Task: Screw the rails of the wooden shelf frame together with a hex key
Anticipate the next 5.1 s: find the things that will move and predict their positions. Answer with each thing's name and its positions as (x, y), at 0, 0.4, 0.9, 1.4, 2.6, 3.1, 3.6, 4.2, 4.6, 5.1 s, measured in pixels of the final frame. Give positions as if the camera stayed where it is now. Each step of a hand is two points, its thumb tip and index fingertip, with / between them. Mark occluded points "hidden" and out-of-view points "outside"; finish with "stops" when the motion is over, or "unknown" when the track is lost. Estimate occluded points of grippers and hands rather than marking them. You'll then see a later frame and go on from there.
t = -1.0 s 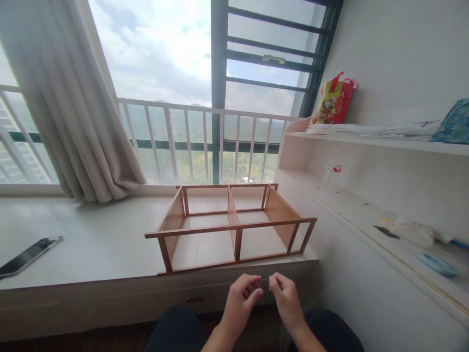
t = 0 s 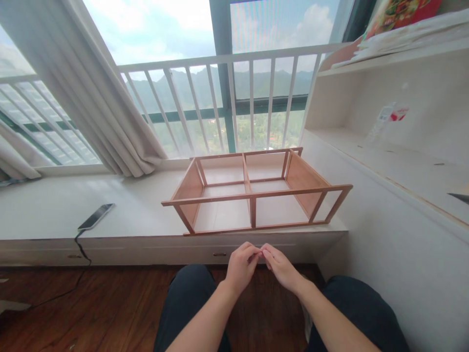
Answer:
small metal screw: hidden hidden hidden hidden (309, 200) (313, 191) (309, 188) stops
left hand: (260, 253)/(263, 257) (248, 227)/(252, 227) (253, 229)/(254, 214) (253, 220)/(252, 215) unknown
right hand: (263, 249)/(263, 260) (268, 219)/(266, 229) (257, 217)/(256, 225) (254, 216)/(253, 225) (314, 203)/(307, 207) (317, 194)/(310, 197) (311, 192)/(305, 197) (312, 188)/(304, 193) stops

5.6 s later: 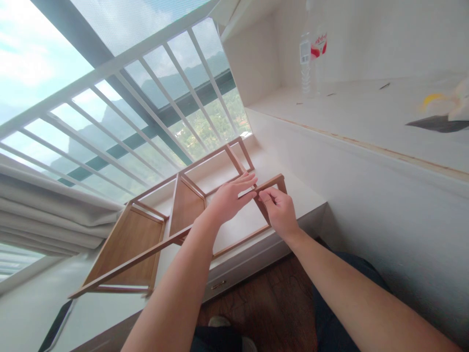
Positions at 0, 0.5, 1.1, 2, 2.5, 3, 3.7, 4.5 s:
silver hex key: hidden hidden hidden hidden hidden (279, 209) (273, 203) (270, 203)
right hand: (262, 191)/(257, 200) (259, 193)/(257, 202) (260, 194)/(258, 200) (273, 205)/(263, 215) (272, 210)/(271, 220) (282, 213)/(281, 210) (276, 208)/(274, 210) (273, 207)/(272, 210)

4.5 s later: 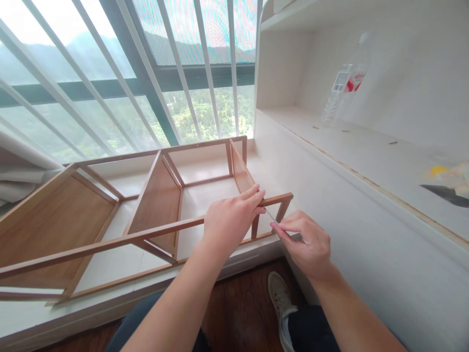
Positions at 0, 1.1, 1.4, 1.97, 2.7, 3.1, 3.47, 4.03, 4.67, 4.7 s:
right hand: (276, 227)/(279, 232) (267, 230)/(270, 236) (267, 227)/(270, 233) (269, 226)/(272, 229) (268, 228)/(274, 222) (275, 231)/(278, 222) (279, 233)/(278, 227) stops

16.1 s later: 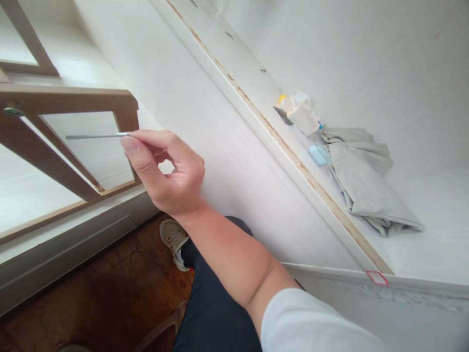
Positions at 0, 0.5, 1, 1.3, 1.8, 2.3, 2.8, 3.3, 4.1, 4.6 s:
silver hex key: (103, 136) (105, 140) (101, 138) (82, 147) (28, 178) (27, 169) (7, 157) (31, 175) (27, 177) (4, 179)
right hand: (130, 148)/(122, 140) (128, 143)/(123, 144) (111, 166)/(93, 161) (98, 179)/(65, 175) (67, 192)/(14, 192) (72, 185)/(2, 179) (88, 179)/outside (63, 187)/(7, 177) (18, 195)/(41, 220) (17, 198)/(27, 212)

